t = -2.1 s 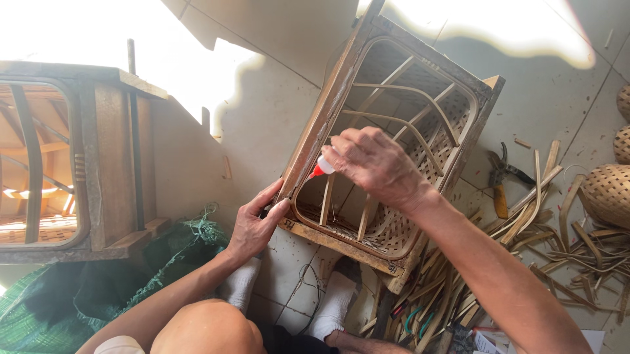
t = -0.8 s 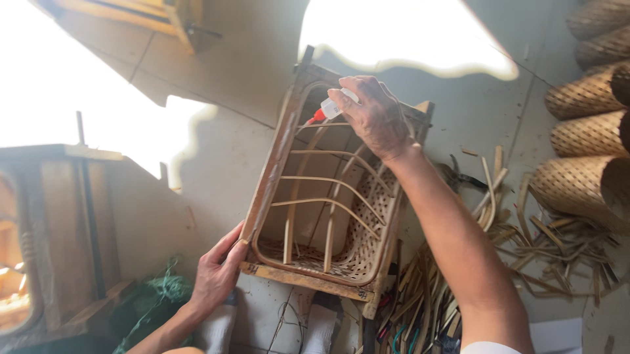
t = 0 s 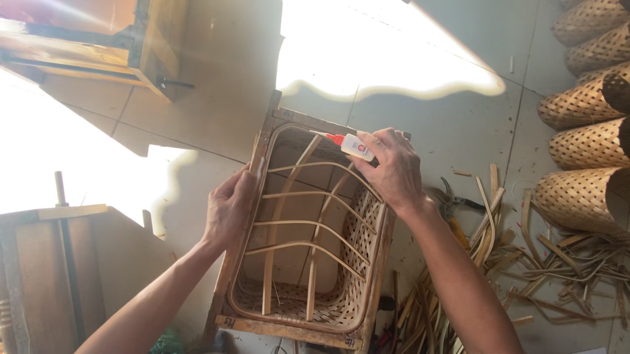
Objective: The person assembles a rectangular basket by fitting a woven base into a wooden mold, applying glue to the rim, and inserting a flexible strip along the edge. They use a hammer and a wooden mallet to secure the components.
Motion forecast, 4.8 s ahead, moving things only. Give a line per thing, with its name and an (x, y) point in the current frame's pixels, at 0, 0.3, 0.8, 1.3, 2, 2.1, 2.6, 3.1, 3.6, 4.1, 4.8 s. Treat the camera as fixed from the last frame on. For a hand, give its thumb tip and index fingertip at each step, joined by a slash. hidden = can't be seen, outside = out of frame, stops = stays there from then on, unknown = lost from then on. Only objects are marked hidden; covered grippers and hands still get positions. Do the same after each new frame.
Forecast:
white glue bottle with red nozzle: (354, 147) (345, 143) (346, 142) (432, 158) (428, 191) stops
wooden mold with woven basket: (310, 226) (307, 225) (307, 226) (312, 223) (321, 216) (319, 216) (395, 104) (310, 216) (312, 211) (322, 203) (323, 203)
left hand: (248, 175)/(253, 163) (250, 176)/(255, 163) (250, 175)/(255, 163) (236, 151)/(249, 153) (271, 96)/(290, 111) (273, 91)/(295, 105) (238, 73)/(255, 61) (216, 298)/(216, 280) (243, 345)/(223, 287) (327, 308)/(334, 272) (335, 317)/(333, 288)
right hand: (352, 157)/(360, 135) (340, 156)/(348, 132) (342, 154)/(348, 132) (420, 172)/(433, 161) (411, 171)/(405, 174) (406, 155)/(391, 164) outside/(578, 137) (340, 336)/(345, 322) outside outside outside

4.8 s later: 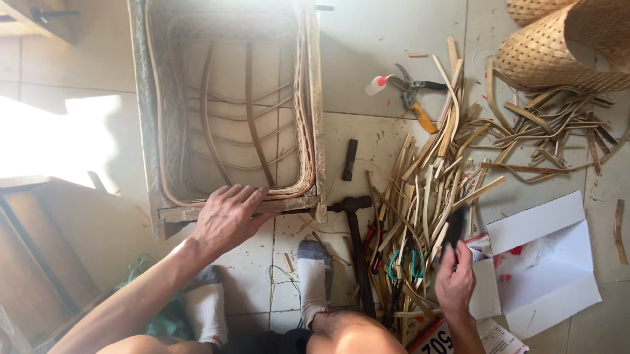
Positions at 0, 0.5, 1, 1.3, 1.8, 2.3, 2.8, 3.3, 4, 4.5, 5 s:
wooden mold with woven basket: (231, 108) (220, 107) (228, 102) (211, 102) (199, 106) (201, 107) (193, 101) (190, 111) (189, 109) (202, 110) (207, 119)
knife with long wooden handle: (453, 251) (338, 241) (342, 238) (337, 244) (207, 281) (202, 293) (189, 210) (103, 76) (73, 76) (30, 48) outside
left hand: (272, 217)/(263, 190) (279, 215)/(281, 183) (273, 216)/(285, 189) (246, 221)/(247, 188) (107, 213)/(119, 185) (147, 208)/(122, 175) (149, 205)/(105, 167) (136, 190)/(93, 164) (137, 192)/(92, 164) (140, 195)/(99, 163) (142, 95)/(75, 64)
right hand: (444, 247)/(449, 238) (313, 241)/(308, 210) (323, 241)/(312, 211) (312, 250)/(306, 220) (149, 268)/(164, 240) (160, 273)/(175, 242) (166, 221)/(150, 198) (110, 138)/(109, 129) (110, 149)/(101, 136) (57, 96)/(76, 93) outside

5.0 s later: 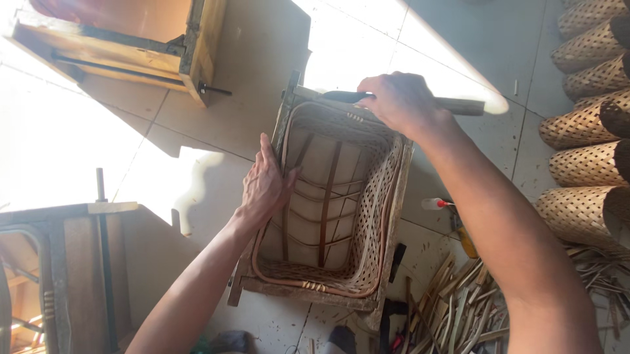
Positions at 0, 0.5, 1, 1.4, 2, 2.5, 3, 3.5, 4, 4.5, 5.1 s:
wooden mold with woven basket: (323, 199) (326, 191) (331, 190) (332, 190) (332, 196) (335, 200) (333, 204) (332, 194) (324, 195) (324, 196) (341, 196)
knife with long wooden handle: (404, 102) (378, 56) (378, 55) (374, 54) (491, 144) (492, 138) (491, 129) (452, 222) (445, 214) (479, 244) outside
left hand: (298, 174)/(259, 137) (296, 169)/(262, 129) (292, 169)/(261, 130) (293, 165)/(264, 134) (289, 168)/(271, 145) (389, 134)/(371, 109) (390, 138)/(364, 118) (415, 215)/(388, 178) (414, 227)/(374, 188) (402, 226)/(382, 186) (355, 312)/(360, 265)
right hand: (357, 102)/(360, 95) (341, 86)/(344, 82) (346, 81)/(353, 78) (347, 81)/(359, 77) (443, 126)/(447, 130) (444, 135)/(452, 139) (453, 132)/(455, 133) (433, 189)/(431, 201) (424, 183)/(422, 192) (447, 196)/(457, 214) (422, 337)/(412, 337)

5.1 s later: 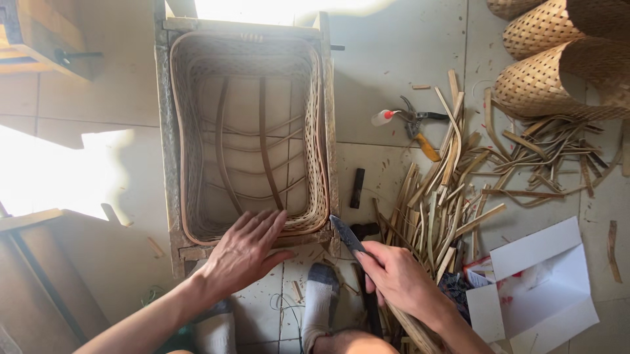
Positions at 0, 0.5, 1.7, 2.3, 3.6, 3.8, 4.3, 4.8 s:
wooden mold with woven basket: (248, 140) (252, 145) (244, 163) (237, 164) (249, 152) stops
wooden mold with basket and wide bracing slats: (39, 290) (39, 290) (39, 290) (39, 290) (39, 290) (39, 290) (39, 290) (2, 281)
knife with long wooden handle: (382, 285) (380, 292) (60, 9) outside hidden hidden hidden hidden
green woven sack: (162, 320) (162, 320) (162, 320) (162, 320) (162, 320) (162, 320) outside outside
left hand: (292, 251)/(284, 205) (280, 256)/(279, 230) (177, 156)/(144, 139) (171, 150)/(124, 134) (91, 339)/(91, 322) outside outside outside
right hand: (360, 256)/(356, 259) (349, 255)/(355, 268) (151, 71)/(170, 70) (122, 76)/(135, 64) (265, 193)/(273, 179) (241, 201)/(250, 182) (84, 297)/(38, 259) outside

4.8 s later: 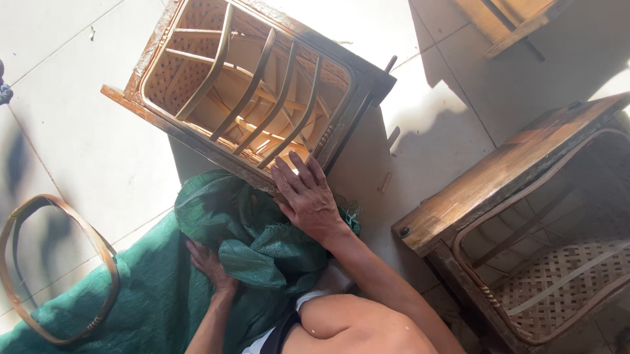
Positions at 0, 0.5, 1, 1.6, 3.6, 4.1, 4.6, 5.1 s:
wooden mold with basket and wide bracing slats: (251, 87) (271, 41) (265, 63) stops
green woven sack: (212, 270) (181, 275) (197, 281) (210, 267) (308, 246) stops
left hand: (237, 247)/(219, 231) (108, 229)/(119, 230) (237, 240)/(230, 243) (222, 215)/(220, 214) (384, 270)/(384, 250) (378, 233)/(380, 226) (555, 181)/(574, 121) (579, 280)/(586, 264)
right hand: (278, 206)/(273, 167) (269, 174)/(271, 132) (301, 229)/(300, 211) (292, 230)/(294, 212) unknown

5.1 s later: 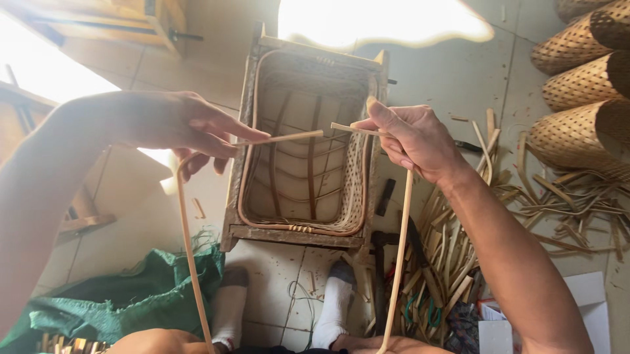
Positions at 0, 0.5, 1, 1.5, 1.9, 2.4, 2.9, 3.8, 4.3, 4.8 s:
wooden mold with woven basket: (308, 146) (308, 146) (308, 146) (309, 138) (308, 155) (300, 167) (297, 166) (311, 171) (301, 171) (296, 174)
long flexible bamboo strip: (384, 346) (311, 270) (307, 208) (307, 212) (310, 231) (310, 244) (316, 244) (324, 229) (315, 234) (306, 240)
left hand: (225, 153)/(246, 135) (174, 154)/(170, 140) (281, 106)/(278, 57) (260, 150)/(252, 106) (261, 175)/(253, 129) (284, 246)/(254, 246) (332, 239)/(327, 243) (354, 65)/(360, 48) (325, 93)/(317, 95) (330, 91)/(325, 91)
right hand: (381, 112)/(364, 131) (425, 182)/(438, 156) (360, 133)/(369, 112) (362, 148)/(369, 122) (359, 164)/(369, 138) (358, 177)/(367, 149) (359, 176)/(366, 149) (366, 169)/(373, 140) (361, 171)/(390, 144) (364, 121)/(375, 101)

